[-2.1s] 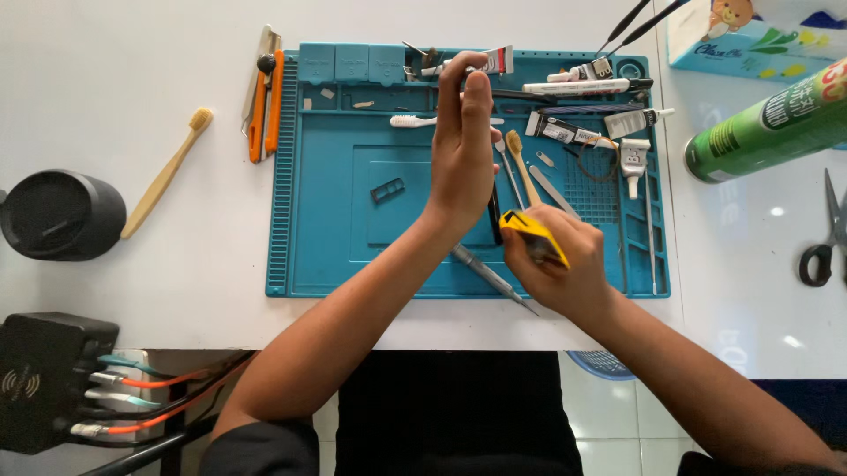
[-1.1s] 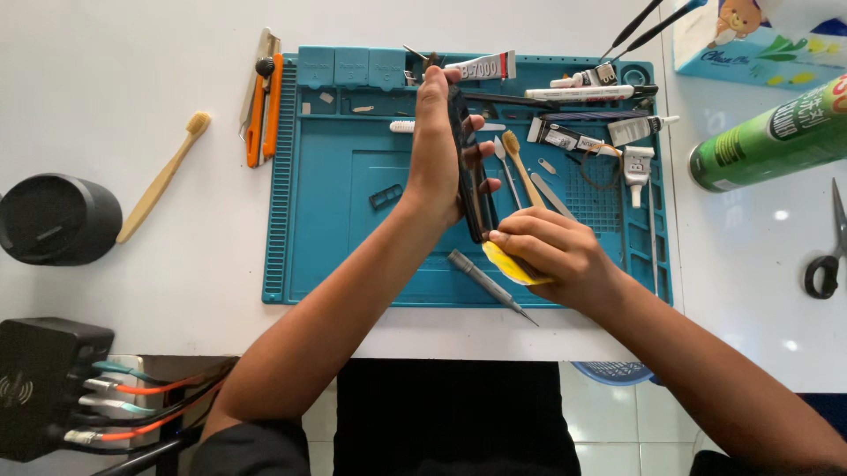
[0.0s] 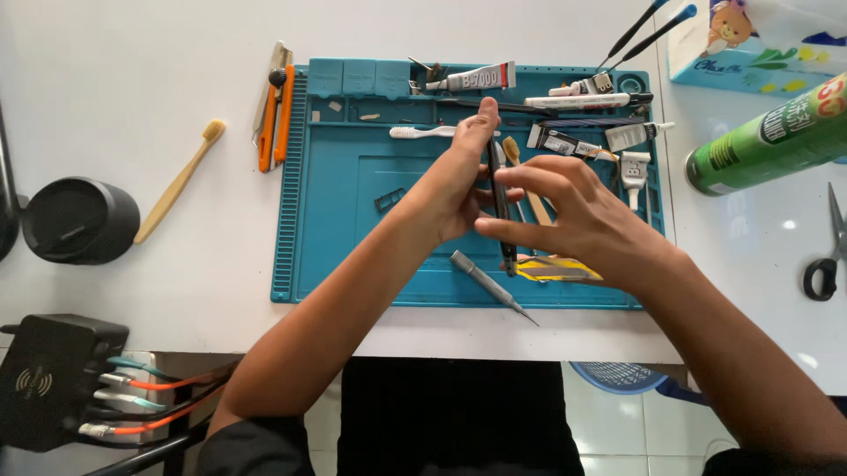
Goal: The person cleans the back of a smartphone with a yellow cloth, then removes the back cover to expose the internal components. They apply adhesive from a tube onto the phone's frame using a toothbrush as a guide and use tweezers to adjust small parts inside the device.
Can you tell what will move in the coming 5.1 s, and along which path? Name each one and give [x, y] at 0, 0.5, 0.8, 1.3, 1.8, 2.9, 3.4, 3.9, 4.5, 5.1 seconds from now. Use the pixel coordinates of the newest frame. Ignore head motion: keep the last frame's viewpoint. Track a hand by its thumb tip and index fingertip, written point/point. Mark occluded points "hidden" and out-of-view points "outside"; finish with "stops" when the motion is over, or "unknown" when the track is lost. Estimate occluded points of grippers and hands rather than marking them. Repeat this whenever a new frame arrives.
black smartphone body: [502, 205] [542, 199] [537, 196] [532, 185] [531, 152] [542, 161] [522, 139] [517, 127] [511, 124] [495, 125]
black phone back cover: [500, 205] [542, 199] [536, 196] [531, 185] [528, 152] [539, 161] [521, 139] [516, 127] [510, 124] [495, 125]
yellow pry card: [556, 270] [621, 216] [610, 190] [620, 166] [601, 103] [621, 123] [597, 169] [588, 167] [560, 182] [542, 189]
left hand: [489, 97]/[498, 117] [480, 150]/[468, 104] [531, 244]/[542, 128] [530, 221]/[549, 142] [551, 198]/[537, 95] [557, 205]/[564, 117] [536, 185]/[540, 97] [538, 176]/[533, 89] [514, 188]/[527, 93] [519, 160]/[513, 85]
right hand: [517, 242]/[482, 227] [528, 265]/[521, 164] [531, 251]/[523, 133] [579, 229]/[538, 108] [551, 120]/[552, 106] [567, 137]/[571, 128] [545, 188]/[548, 180] [542, 168]/[560, 152] [526, 176]/[537, 172] [508, 185]/[517, 177]

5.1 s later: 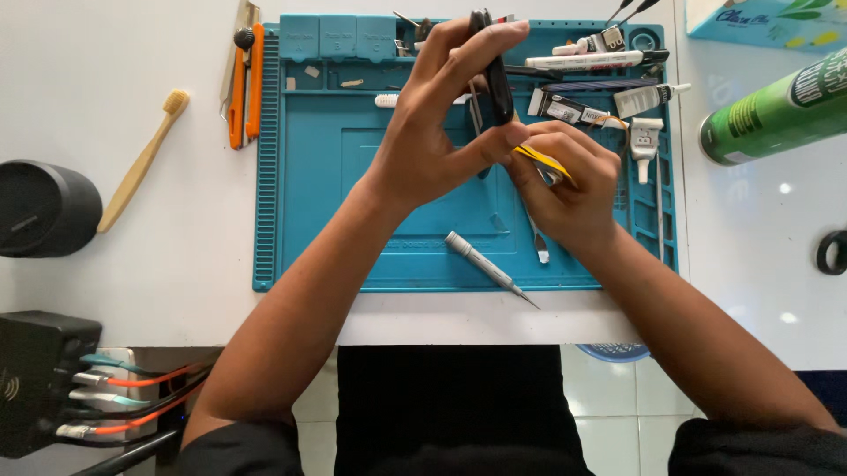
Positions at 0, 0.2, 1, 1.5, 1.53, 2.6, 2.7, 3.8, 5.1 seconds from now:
black smartphone body: [491, 90] [488, 82] [470, 81] [463, 80] [458, 77] [542, 156] [547, 158] [537, 181] [502, 184]
black phone back cover: [491, 90] [488, 82] [470, 81] [463, 80] [458, 77] [542, 156] [547, 158] [538, 178] [502, 182]
yellow pry card: [545, 164] [546, 152] [519, 154] [521, 148] [523, 144] [598, 220] stops
left hand: [518, 130]/[512, 40] [525, 117]/[509, 27] [484, 57]/outside [474, 44]/outside [466, 39]/outside [569, 198]/[597, 97] [578, 199]/[569, 82] [568, 223]/[566, 132] [453, 241]/[452, 150]
right hand: [506, 158]/[515, 149] [508, 152]/[516, 137] [490, 160]/[491, 151] [493, 170]/[491, 143] [495, 169]/[492, 143] [592, 139]/[549, 141] [582, 135]/[542, 139] [564, 174]/[536, 168] [565, 172]/[543, 154]

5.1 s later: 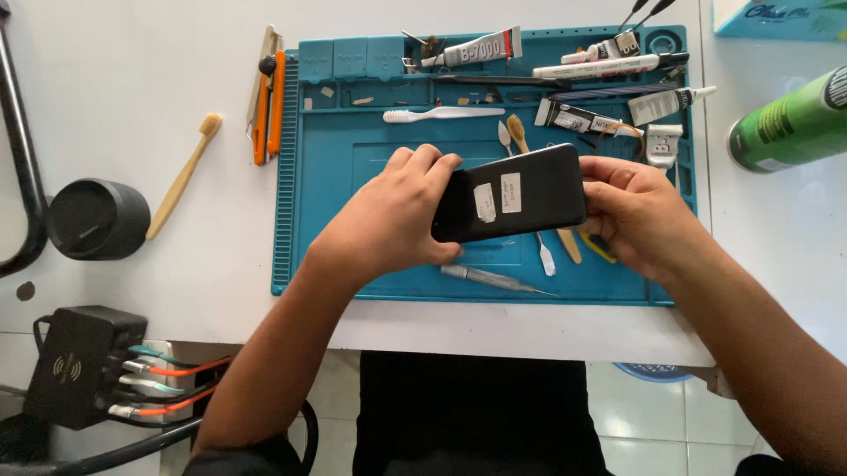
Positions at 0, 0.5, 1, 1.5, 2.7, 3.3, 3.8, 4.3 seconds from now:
black phone back cover: [511, 193] [508, 192] [496, 195] [511, 192] [479, 127] [324, 144] [345, 213] [340, 210]
left hand: [460, 251]/[460, 162] [449, 250]/[459, 177] [440, 257]/[453, 177] [445, 251]/[455, 164] [411, 184]/[437, 155] [240, 120]/[251, 92] [351, 132]/[354, 126] [447, 220]/[447, 153]
right hand: [576, 182]/[555, 164] [573, 181]/[556, 166] [569, 191]/[562, 145] [565, 206]/[569, 135] [557, 246]/[556, 159] [557, 251]/[555, 167] [569, 247]/[555, 166] [569, 243]/[549, 170]

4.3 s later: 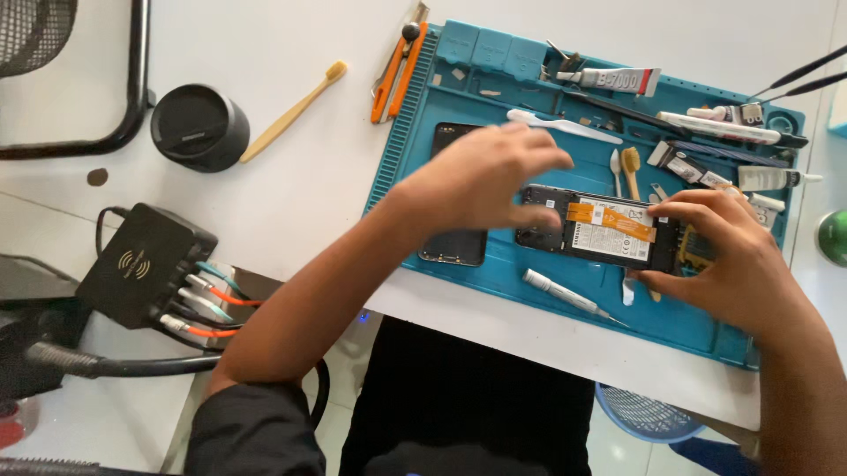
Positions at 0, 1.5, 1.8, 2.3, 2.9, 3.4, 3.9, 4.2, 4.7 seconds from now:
black smartphone body: [598, 230] [608, 167] [590, 173] [574, 195] [578, 200] [580, 200] [584, 202] [583, 201] [582, 210]
bamboo toothbrush: [639, 205] [639, 205] [639, 205] [650, 209] [655, 215] [656, 216] stops
metal spatula spudger: [621, 212] [621, 212] [621, 212] [633, 208] [643, 215] [646, 213] [644, 219] [647, 211] [639, 219]
left hand: [558, 228]/[573, 165] [594, 152]/[555, 105] [576, 171]/[565, 107] [562, 194]/[557, 138] [559, 195]/[549, 155] [562, 197]/[548, 160] [538, 197]/[541, 187] [525, 178]/[539, 167] [543, 189]/[553, 178]
right hand: [649, 283]/[656, 210] [636, 194]/[621, 189] [633, 203]/[612, 193] [626, 225]/[629, 208] [648, 229]/[646, 219] [649, 229]/[647, 215] [649, 231]/[649, 214] [650, 228]/[634, 198] [632, 257]/[638, 193]

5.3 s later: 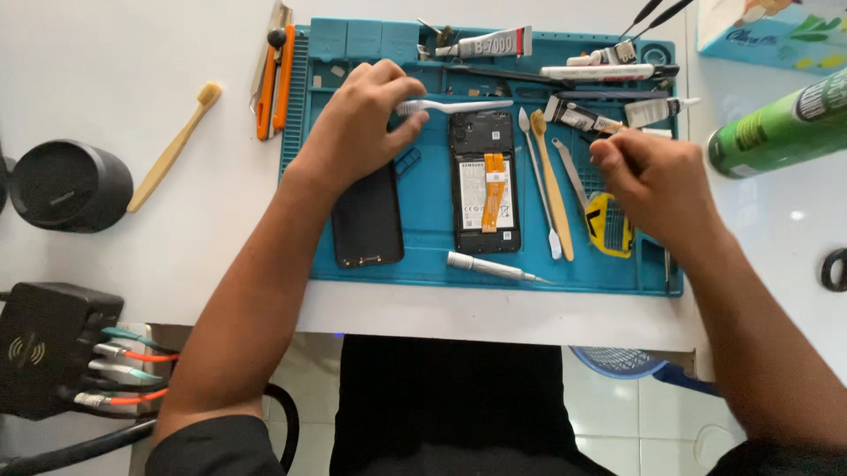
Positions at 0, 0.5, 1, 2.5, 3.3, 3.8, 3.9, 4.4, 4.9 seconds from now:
silver precision screwdriver: [496, 268] [493, 270] [507, 282] [567, 95] [558, 99] [557, 105] [556, 105] [544, 98] [549, 97]
left hand: [424, 116]/[423, 93] [418, 115]/[425, 101] [415, 114]/[426, 96] [457, 177]/[472, 148] [430, 115]/[432, 98] [423, 108]/[425, 94] [425, 109]/[426, 94] [434, 126]/[442, 114] [452, 142]/[462, 114]
right hand: [595, 149]/[604, 170] [498, 300]/[485, 273] [526, 294]/[482, 273] [548, 140]/[575, 76] [543, 141]/[568, 78] [535, 140]/[566, 81] [532, 142]/[565, 83] [527, 135]/[546, 76] [536, 130]/[559, 78]

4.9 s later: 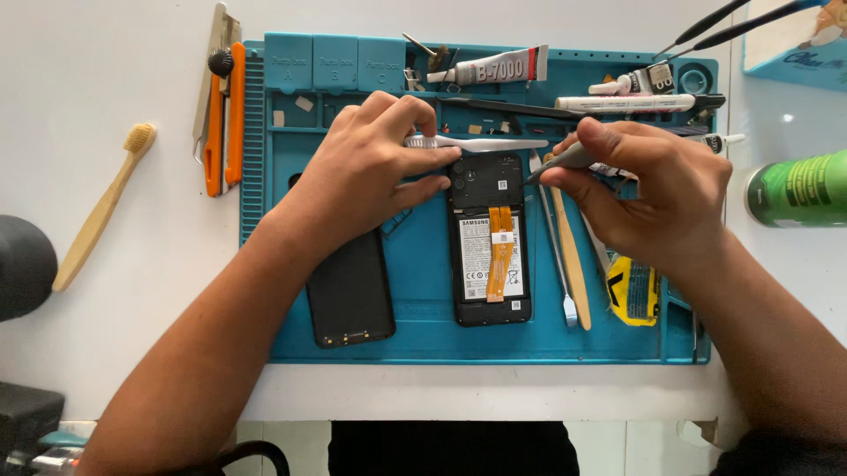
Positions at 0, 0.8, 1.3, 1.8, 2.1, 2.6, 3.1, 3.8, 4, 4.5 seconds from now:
silver precision screwdriver: [570, 157] [561, 163] [567, 158] [573, 163] [574, 158] [574, 156] [575, 159] [597, 126] [587, 109] [582, 113]
right hand: [550, 188]/[586, 138] [550, 206]/[569, 146] [537, 187]/[575, 134] [548, 200]/[590, 146] [543, 195]/[591, 140] [573, 183]/[599, 133] [587, 180]/[593, 135] [562, 156]/[632, 97] [554, 142]/[617, 72] [546, 147]/[606, 83]

